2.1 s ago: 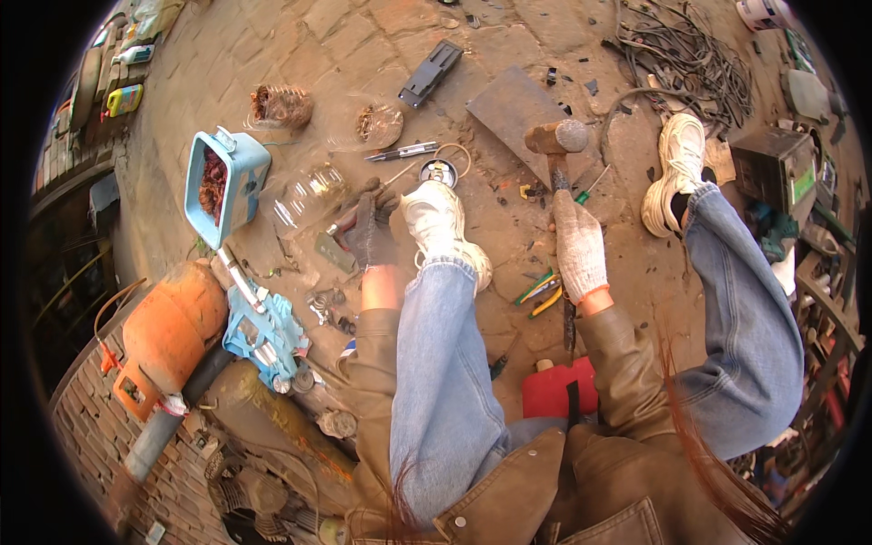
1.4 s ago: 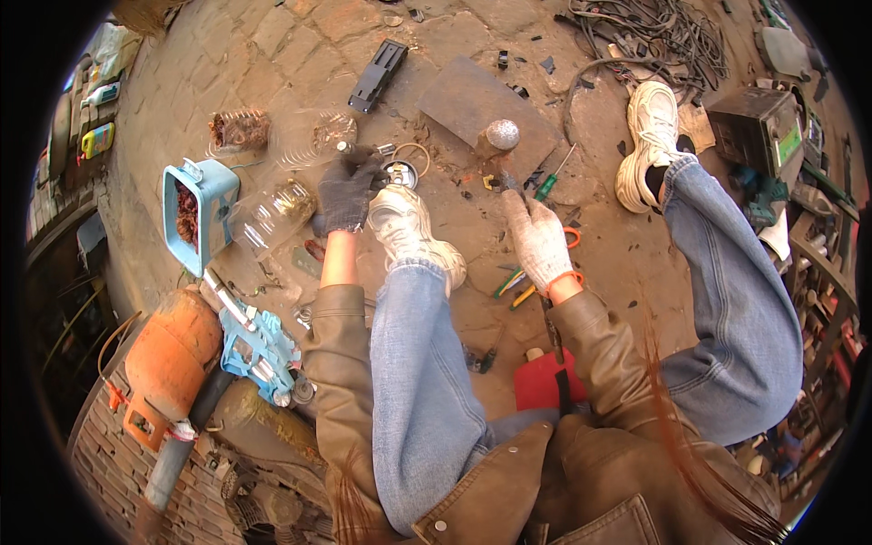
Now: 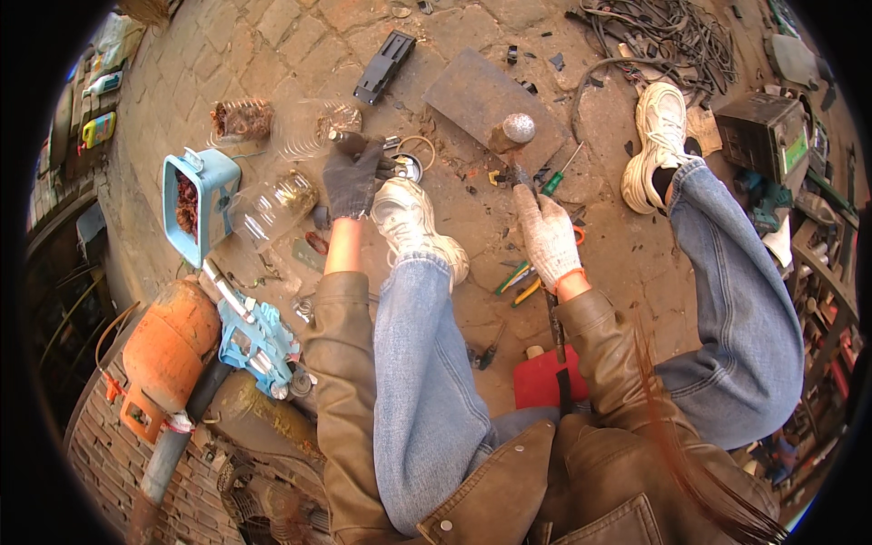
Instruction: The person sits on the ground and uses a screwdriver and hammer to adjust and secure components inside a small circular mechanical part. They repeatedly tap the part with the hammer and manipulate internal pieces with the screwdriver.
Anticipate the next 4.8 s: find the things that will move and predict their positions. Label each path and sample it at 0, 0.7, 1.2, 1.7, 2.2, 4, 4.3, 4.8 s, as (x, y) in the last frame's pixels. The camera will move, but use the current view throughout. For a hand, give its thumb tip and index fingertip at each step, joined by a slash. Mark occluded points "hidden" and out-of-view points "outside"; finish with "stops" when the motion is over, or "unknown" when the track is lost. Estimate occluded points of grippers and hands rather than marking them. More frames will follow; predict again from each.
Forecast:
rusty steel hammer: (516, 168) (518, 164) (476, 138) (533, 108) (533, 125) (416, 159) (498, 129) (496, 195)
large brown-handled flat screwdriver: (362, 147) (377, 141) (419, 123) (364, 152) (356, 154) (406, 146) (385, 156) (410, 196)
left hand: (379, 140)/(369, 143) (395, 139)/(377, 141) (426, 135)/(411, 124) (381, 147)/(372, 146) (373, 148)/(370, 152) (415, 147)/(405, 140) (403, 154)/(393, 149) (417, 206)/(417, 197)
right hand: (519, 190)/(514, 210) (522, 187)/(517, 213) (460, 168)/(471, 184) (516, 163)/(504, 195) (529, 173)/(519, 203) (435, 191)/(447, 210) (501, 184)/(501, 196) (501, 215)/(514, 231)

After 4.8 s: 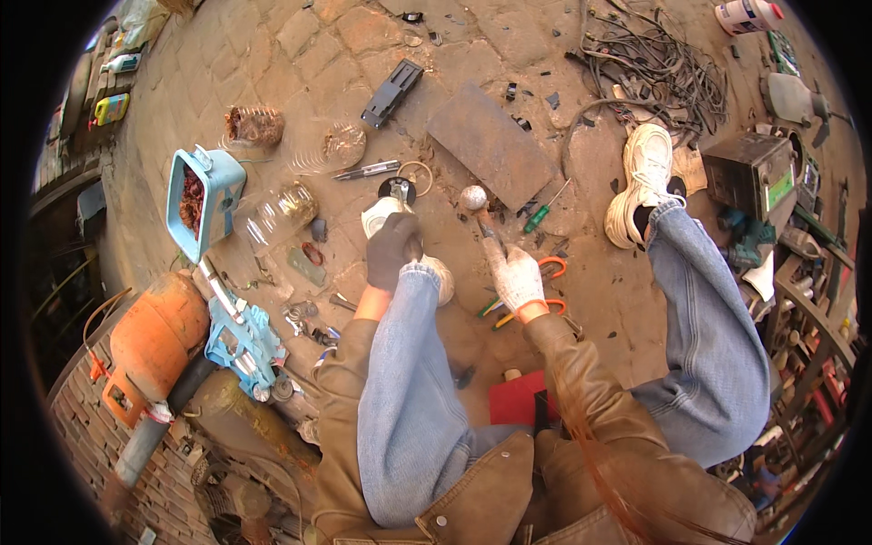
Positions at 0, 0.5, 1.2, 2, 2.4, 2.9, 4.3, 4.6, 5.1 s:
rusty steel hammer: (485, 223) (482, 244) (469, 245) hidden hidden hidden hidden hidden hidden
large brown-handled flat screwdriver: (405, 218) (398, 227) (404, 284) (331, 273) (334, 267) (334, 257) (353, 220) (339, 179) (340, 196)
round black mechanical part: (396, 192) (396, 192) (396, 192) (402, 189) (388, 193) (384, 190) (377, 187) (383, 194) (383, 181)
left hand: (410, 228)/(411, 219) (413, 217)/(405, 214) (424, 272)/(417, 267) (351, 250)/(342, 249) (353, 244)/(346, 243) (352, 234)/(345, 233) (366, 208)/(360, 202) (360, 172)/(357, 179) (357, 184)/(351, 181)
right hand: (488, 243)/(499, 258) (482, 264)/(502, 268) (465, 252)/(478, 247) (417, 187)/(435, 181) (402, 195)/(419, 194) (397, 185)/(414, 191) (388, 188)/(403, 198) (397, 190)/(413, 194) (393, 186)/(406, 195)

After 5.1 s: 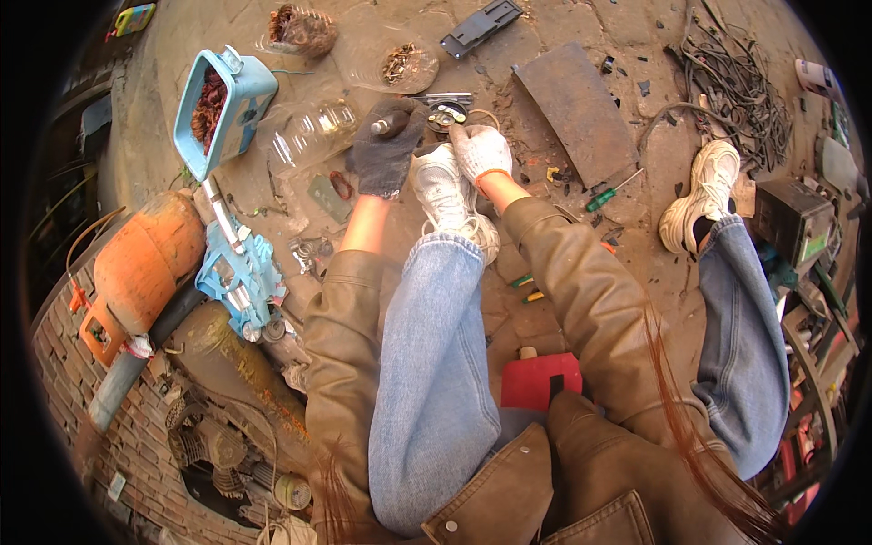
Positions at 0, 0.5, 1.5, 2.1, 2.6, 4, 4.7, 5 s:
rusty steel hammer: hidden hidden hidden hidden hidden (525, 224) (372, 231) (463, 255)
large brown-handled flat screwdriver: (395, 124) (398, 138) (434, 179) (404, 136) (403, 131) (416, 147) (457, 116) (467, 115)
left hand: (420, 114)/(412, 110) (418, 131)/(415, 122) (443, 171)/(444, 155) (428, 130)/(423, 124) (427, 122)/(420, 127) (434, 136)/(433, 136) (462, 111)/(459, 114) (464, 114)/(463, 113)
right hand: (452, 127)/(460, 141) (461, 122)/(470, 133) (453, 123)/(464, 133) (457, 126)/(465, 123) (455, 132)/(469, 120) (532, 227)/(528, 242) (481, 212)/(512, 211) (501, 241)/(512, 215)

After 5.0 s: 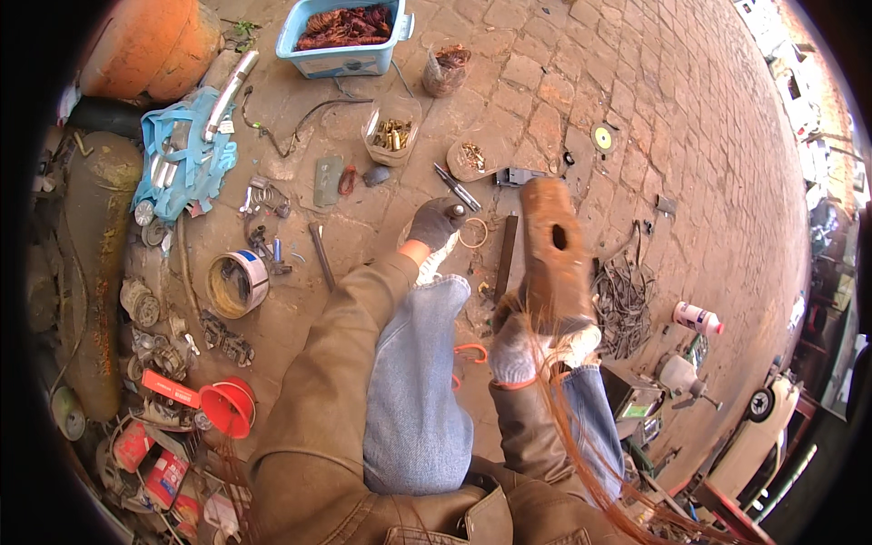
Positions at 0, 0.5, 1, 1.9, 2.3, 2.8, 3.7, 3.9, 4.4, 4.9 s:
rusty steel hammer: (548, 279) (498, 286) (454, 321) hidden hidden hidden (512, 297) stops
large brown-handled flat screwdriver: (456, 214) (407, 201) (409, 162) (391, 180) (375, 210) (384, 224) (384, 224) (384, 224) (366, 216) (493, 236)
round black mechanical part: (452, 214) (452, 214) (452, 214) (452, 214) (465, 221) (477, 239) (452, 223) (448, 221) (441, 221) (460, 220)
left hand: (459, 212)/(456, 211) (432, 190)/(429, 200) (441, 169)/(432, 185) (415, 188)/(411, 184) (392, 223)/(397, 207) (406, 241)/(413, 215) (329, 273)/(332, 263) (332, 266)/(334, 253) (341, 227)/(341, 212) (440, 258)/(448, 225)
right hand: (495, 296)/(497, 288) (466, 332)/(465, 329) (438, 340)/(437, 355) (451, 259)/(448, 263) (462, 229)/(458, 232) (478, 251)/(479, 251) (462, 227)/(464, 242) (457, 223)/(461, 232) (440, 232)/(436, 235) (452, 269)/(461, 263)

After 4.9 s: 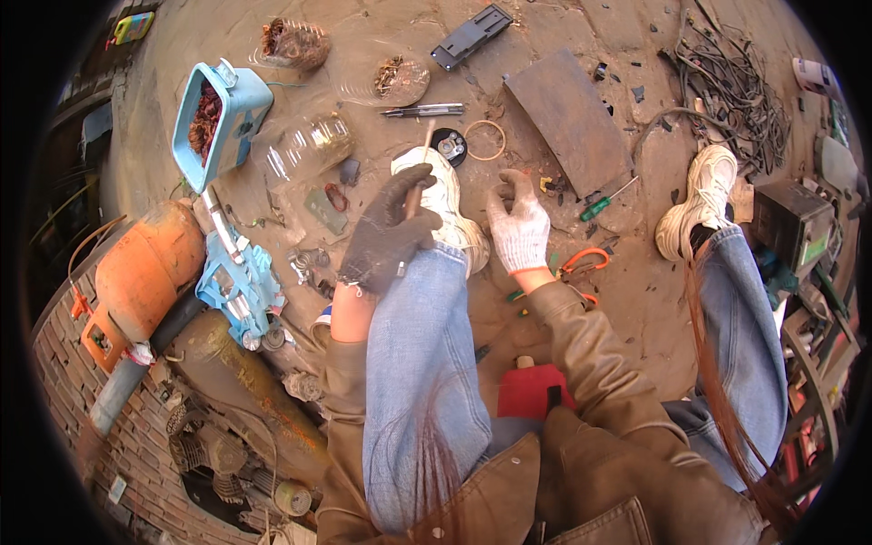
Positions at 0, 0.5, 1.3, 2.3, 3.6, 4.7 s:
rusty steel hammer: (510, 244) (510, 244) (510, 244) (528, 234) (506, 210) (535, 259)
large brown-handled flat screwdriver: (417, 188) (438, 203) (428, 199) (441, 149) (459, 159) (536, 240)
left hand: (431, 224)/(424, 171) (464, 224)/(451, 184) (443, 208)/(432, 194) (468, 140)/(456, 131) (491, 159)/(477, 139) (534, 229)/(540, 215)
right hand: (490, 194)/(499, 177) (424, 176)/(429, 161) (436, 175)/(436, 157) (540, 228)/(538, 245) (520, 224)/(545, 213) (545, 259)/(558, 258)

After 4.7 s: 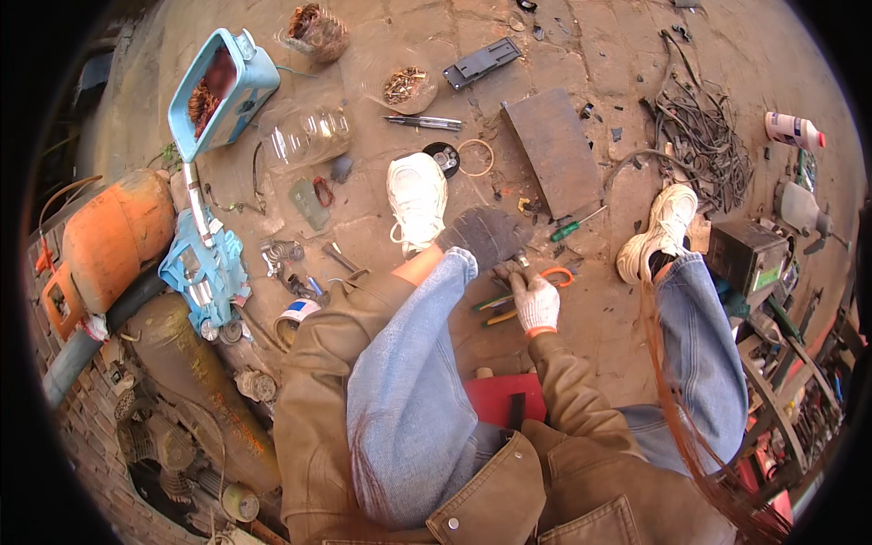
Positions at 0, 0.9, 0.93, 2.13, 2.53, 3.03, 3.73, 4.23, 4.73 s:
large brown-handled flat screwdriver: (515, 251) (530, 240) (532, 235) (692, 384) (650, 398) (652, 427) (633, 406) (622, 419) (634, 421)
round black mechanical part: (440, 159) (449, 154) (454, 147) (618, 379) (570, 344) (553, 382) (528, 346) (577, 425) (562, 415)
left hand: (510, 244)/(516, 231) (444, 143)/(437, 133) (446, 139)/(437, 131) (563, 328)/(598, 255) (507, 302)/(525, 239) (498, 327)/(513, 257) (487, 294)/(470, 213) (521, 376)/(524, 280) (512, 376)/(520, 279)
right hand: (513, 274)/(524, 275) (527, 247)/(519, 255) (526, 245)/(519, 252) (673, 426)/(669, 401) (642, 426)/(663, 409) (660, 442)/(682, 431) (641, 419)/(658, 409) (638, 452)/(631, 413) (645, 453)/(640, 417)

